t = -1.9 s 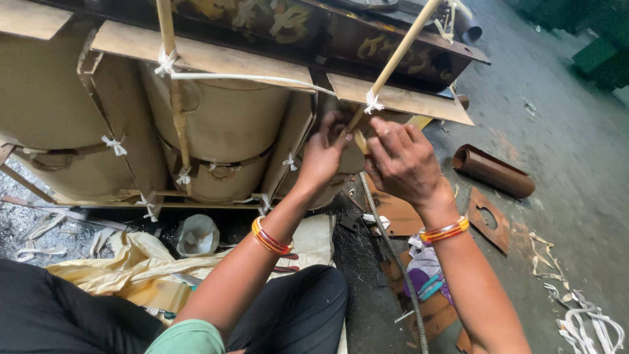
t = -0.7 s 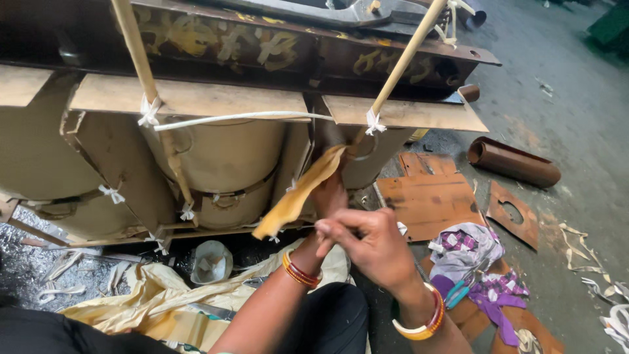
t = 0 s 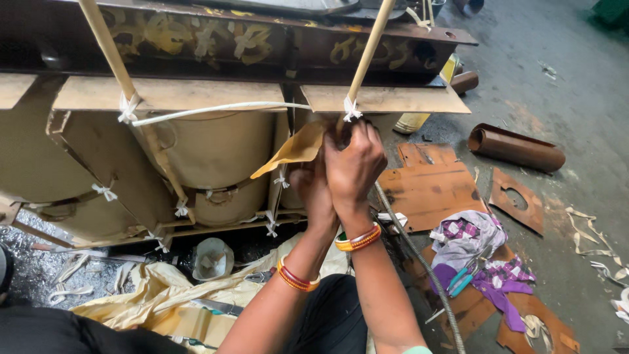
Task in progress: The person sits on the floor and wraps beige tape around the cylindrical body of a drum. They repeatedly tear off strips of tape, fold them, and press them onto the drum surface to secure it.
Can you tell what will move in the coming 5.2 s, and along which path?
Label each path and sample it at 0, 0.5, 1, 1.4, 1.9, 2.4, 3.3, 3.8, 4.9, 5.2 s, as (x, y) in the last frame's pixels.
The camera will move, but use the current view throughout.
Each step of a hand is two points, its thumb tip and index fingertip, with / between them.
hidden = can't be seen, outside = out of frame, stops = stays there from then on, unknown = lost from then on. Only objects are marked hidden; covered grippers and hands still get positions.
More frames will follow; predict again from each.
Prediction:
beige paper tape strip: (293, 149) (306, 141) (341, 130) (340, 131) (348, 133) (366, 146) (388, 145) (375, 153) (300, 124) (308, 138)
left hand: (326, 151)/(329, 151) (334, 146)/(332, 143) (337, 137)/(332, 127) (332, 135)/(336, 118) (341, 129)/(330, 117) (328, 141)/(332, 125) (338, 143)/(337, 124) (340, 146)/(337, 133) (334, 143)/(329, 128) (341, 140)/(335, 125)
right hand: (330, 132)/(348, 129) (343, 135)/(345, 134) (354, 142)/(358, 125) (350, 139)/(358, 118) (350, 145)/(364, 129) (358, 157)/(379, 142) (398, 151)/(416, 148) (400, 163)/(403, 156) (331, 126)/(349, 125) (352, 137)/(352, 127)

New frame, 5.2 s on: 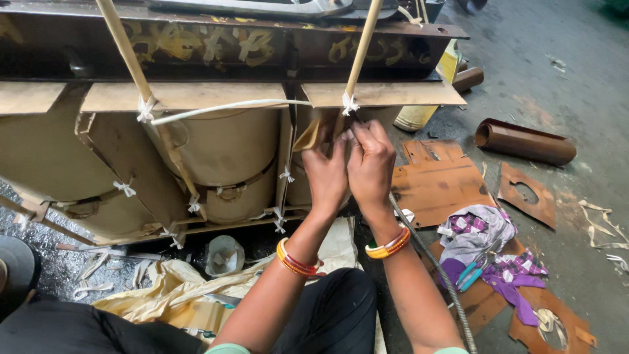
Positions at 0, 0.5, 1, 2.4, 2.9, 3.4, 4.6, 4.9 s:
beige paper tape strip: (311, 135) (340, 124) (348, 123) (367, 142) (329, 140) (310, 136) (351, 127) (350, 132)
left hand: (343, 135)/(337, 121) (339, 129)/(334, 124) (331, 122)/(322, 108) (341, 131)/(330, 120) (345, 186)/(346, 171) (325, 125)/(331, 128) (341, 132)/(327, 125) (338, 135)/(332, 127)
right hand: (353, 132)/(353, 123) (348, 137)/(357, 118) (349, 140)/(362, 117) (364, 157)/(377, 153) (301, 161)/(301, 161) (347, 135)/(361, 119) (352, 144)/(366, 127) (353, 143)/(358, 130)

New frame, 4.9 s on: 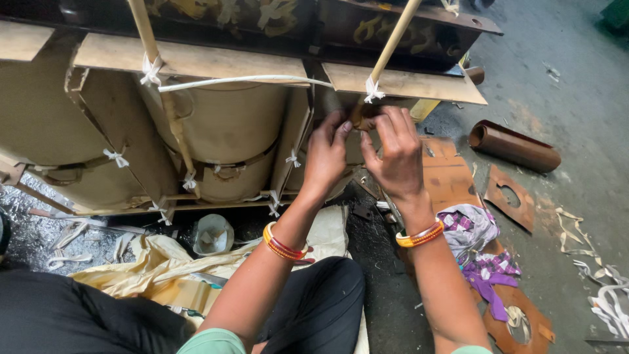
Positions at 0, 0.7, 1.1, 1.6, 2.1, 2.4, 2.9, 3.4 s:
beige paper tape strip: (361, 120) (364, 128) (362, 131) (338, 132) (347, 125) (352, 121) (328, 121) (318, 118)
left hand: (347, 122)/(340, 113) (348, 126)/(346, 116) (350, 128)/(350, 121) (321, 153)/(329, 158) (344, 126)/(348, 165) (359, 129)/(371, 162) (334, 125)/(337, 127) (323, 120)/(326, 120)
right hand: (364, 132)/(373, 119) (362, 143)/(377, 142) (361, 149)/(370, 153) (318, 145)/(324, 151) (251, 269)/(250, 246) (209, 262)/(207, 244) (213, 263)/(212, 248) (369, 165)/(378, 148)

